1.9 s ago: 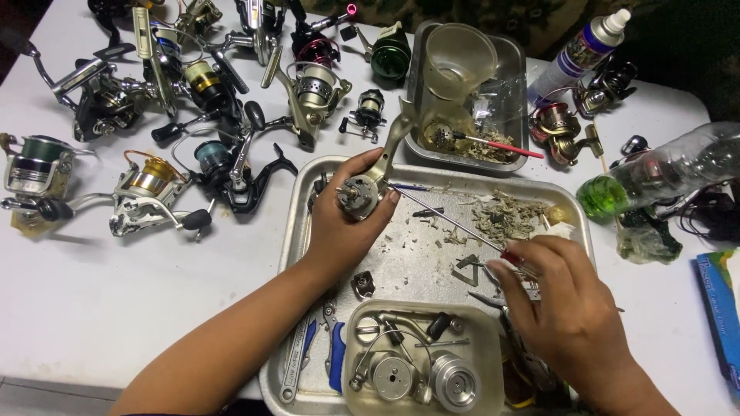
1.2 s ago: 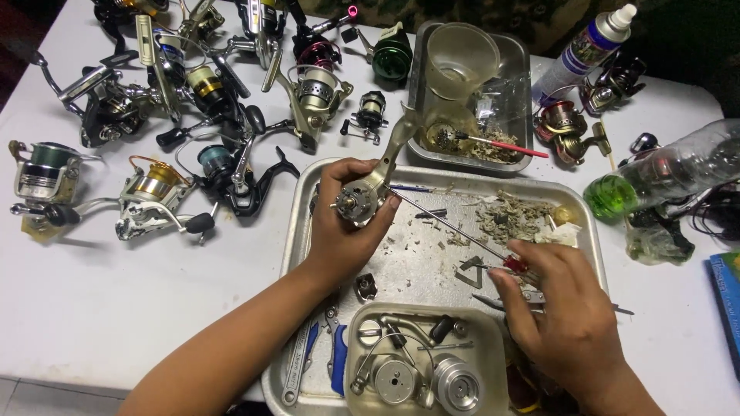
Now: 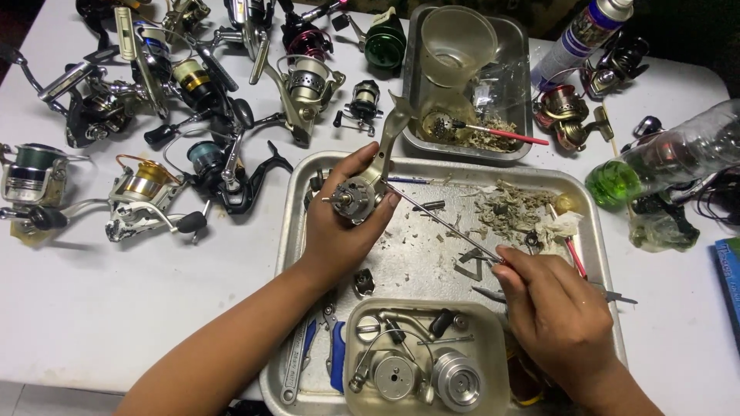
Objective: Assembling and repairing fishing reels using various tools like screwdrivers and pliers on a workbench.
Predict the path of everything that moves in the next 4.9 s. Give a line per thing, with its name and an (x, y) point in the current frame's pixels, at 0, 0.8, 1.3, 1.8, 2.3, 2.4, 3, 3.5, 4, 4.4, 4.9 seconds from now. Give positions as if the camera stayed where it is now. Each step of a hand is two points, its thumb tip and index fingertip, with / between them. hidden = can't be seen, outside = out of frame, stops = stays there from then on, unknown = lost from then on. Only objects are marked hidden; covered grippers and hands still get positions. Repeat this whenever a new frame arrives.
silver spinning reel body: (365, 186) (366, 188) (368, 191) (373, 192) (377, 198) (378, 198) (380, 200) (377, 198) (366, 185) stops
left hand: (394, 199)/(373, 148) (395, 200)/(375, 152) (399, 206)/(377, 151) (400, 210)/(379, 153) (403, 213)/(385, 159) (406, 216)/(386, 159) (408, 216)/(387, 158) (404, 213)/(383, 157) (395, 198)/(369, 145) stops
right hand: (501, 271)/(502, 251) (512, 261)/(515, 245) (505, 269)/(506, 267) (513, 258)/(494, 278) (513, 253)/(488, 250) (493, 277)/(496, 249) (486, 260)/(487, 255) (486, 263)/(496, 262) (515, 263)/(505, 242) (519, 252)/(520, 241) (512, 253)/(512, 234)

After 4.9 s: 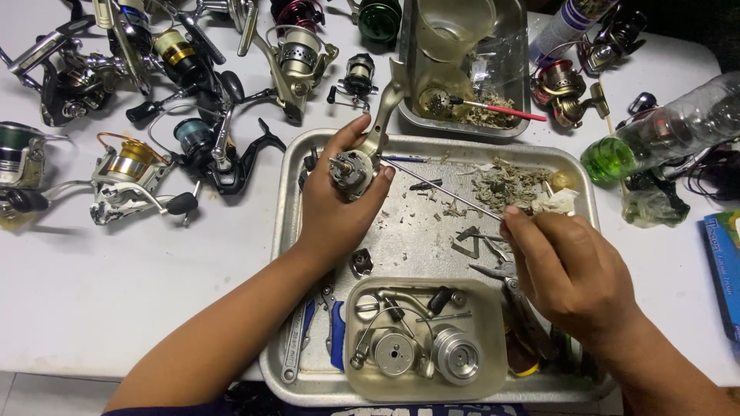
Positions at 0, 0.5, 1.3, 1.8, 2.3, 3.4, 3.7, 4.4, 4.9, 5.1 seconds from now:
silver spinning reel body: (362, 159) (366, 163) (378, 176) (384, 177) (385, 181) (389, 188) (390, 194) (389, 195) (392, 200) (391, 201)
long red-handled screwdriver: (472, 205) (473, 209) (470, 223) (472, 223) (471, 223) (472, 225) (471, 236) stops
left hand: (391, 174)/(368, 122) (395, 180)/(373, 123) (403, 191)/(391, 137) (409, 192)/(401, 142) (410, 195)/(402, 143) (413, 198)/(407, 149) (414, 206)/(412, 155) (412, 204)/(408, 154) (418, 212)/(415, 161) (415, 209)/(413, 161)
right hand: (512, 229)/(514, 209) (518, 233)/(517, 211) (503, 253)/(486, 224) (505, 240)/(483, 220) (491, 228)/(475, 219) (497, 234)/(469, 222) (491, 251)/(468, 236) (477, 270)/(469, 237) (491, 257)/(471, 235) (497, 252)/(466, 232)

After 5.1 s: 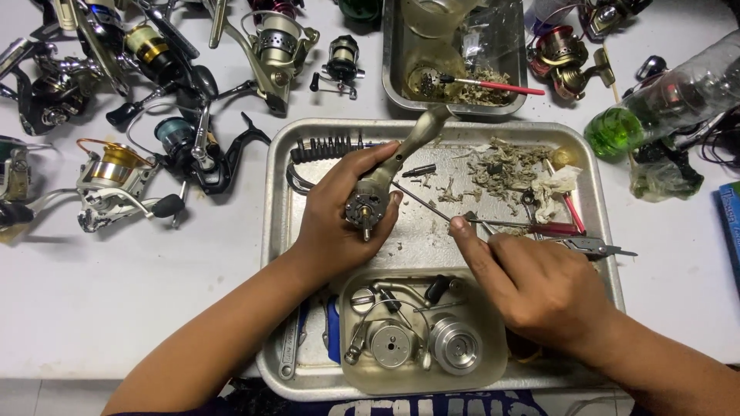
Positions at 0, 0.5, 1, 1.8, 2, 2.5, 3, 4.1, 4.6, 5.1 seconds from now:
silver spinning reel body: (375, 192) (378, 201) (333, 146) (287, 125) (284, 124) (284, 124) (355, 132) (414, 155) (436, 162) (435, 162)
long red-handled screwdriver: (458, 226) (464, 240) (568, 194) (439, 174) (432, 169) (408, 176) (540, 146) (494, 174) (478, 193) (466, 193)
left hand: (401, 198)/(394, 148) (402, 208)/(398, 160) (364, 158)/(342, 110) (249, 118)/(283, 89) (243, 119)/(278, 91) (248, 122)/(276, 85) (392, 154)/(361, 90) (453, 179)/(430, 109) (460, 192)/(444, 119) (457, 192)/(449, 123)
right hand: (491, 239)/(457, 220) (481, 254)/(454, 237) (558, 210)/(539, 185) (423, 178)/(418, 171) (435, 177)/(435, 170) (420, 187)/(438, 189) (479, 174)/(490, 163) (469, 181)/(463, 177) (456, 191)/(452, 187) (453, 191)/(447, 189)

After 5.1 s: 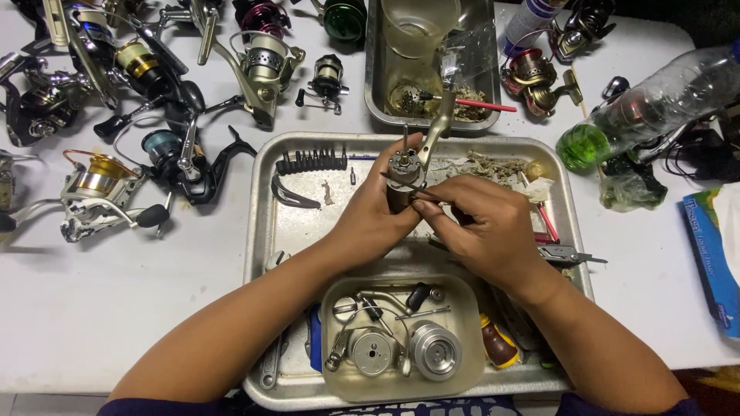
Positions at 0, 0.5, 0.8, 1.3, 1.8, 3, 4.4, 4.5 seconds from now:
silver spinning reel body: (407, 172) (409, 173) (407, 172) (387, 160) (371, 147) (375, 148) (367, 145) (367, 145)
long red-handled screwdriver: (435, 201) (420, 212) (418, 211) (542, 139) (545, 135) (498, 188) (482, 195) (482, 195)
left hand: (428, 201)/(420, 136) (420, 204)/(421, 142) (417, 205)/(418, 146) (419, 186)/(406, 144) (405, 160)/(390, 142) (404, 161)/(391, 124) (395, 155)/(385, 115) (394, 154)/(382, 114)
right hand: (422, 199)/(417, 197) (423, 202)/(417, 201) (423, 199)/(418, 198) (524, 158)/(512, 107) (602, 166)/(628, 154) (542, 193)/(561, 195) (511, 205)/(524, 194) (507, 209)/(518, 195)

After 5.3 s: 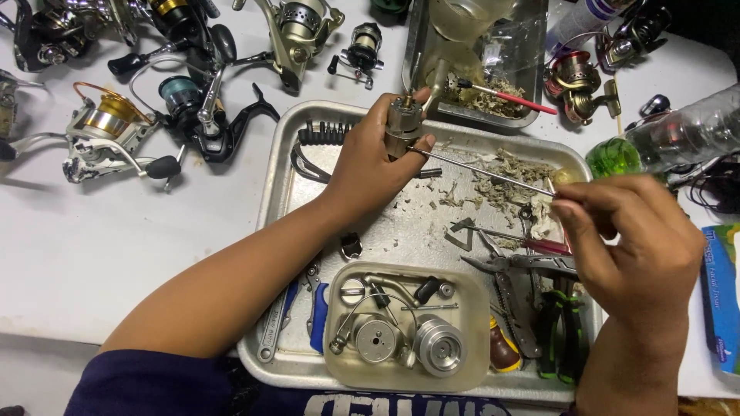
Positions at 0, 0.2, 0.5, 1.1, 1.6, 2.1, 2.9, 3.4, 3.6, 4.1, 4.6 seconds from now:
right hand: (554, 199)/(567, 195) (553, 209)/(574, 186) (561, 204)/(568, 188) (568, 193)/(568, 189) (562, 199)/(575, 192) (556, 201)/(556, 193) (536, 213)/(558, 188) (553, 195)/(566, 192) (549, 206)/(552, 201) (548, 207)/(564, 185) (549, 202)/(560, 185)

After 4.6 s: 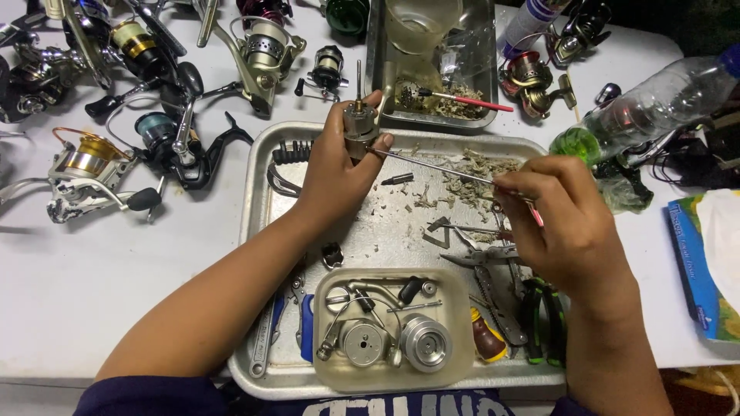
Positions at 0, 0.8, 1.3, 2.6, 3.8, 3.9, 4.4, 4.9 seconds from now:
silver spinning reel body: (362, 128) (368, 132) (378, 142) stops
long red-handled screwdriver: (471, 177) (465, 202) (473, 208) (453, 210) (457, 201) stops
left hand: (390, 139)/(381, 101) (396, 146)/(387, 102) (405, 159)/(398, 112) (409, 160)/(396, 110) (406, 159)/(395, 111) (410, 161)/(398, 115) (407, 156)/(395, 112) (407, 160)/(390, 109)
right hand: (502, 191)/(507, 174) (481, 234)/(482, 204) (485, 229)/(481, 202) (470, 228)/(452, 211) (468, 219)/(461, 198) (485, 195)/(454, 190) (475, 198)/(453, 185) (467, 211)/(456, 183)

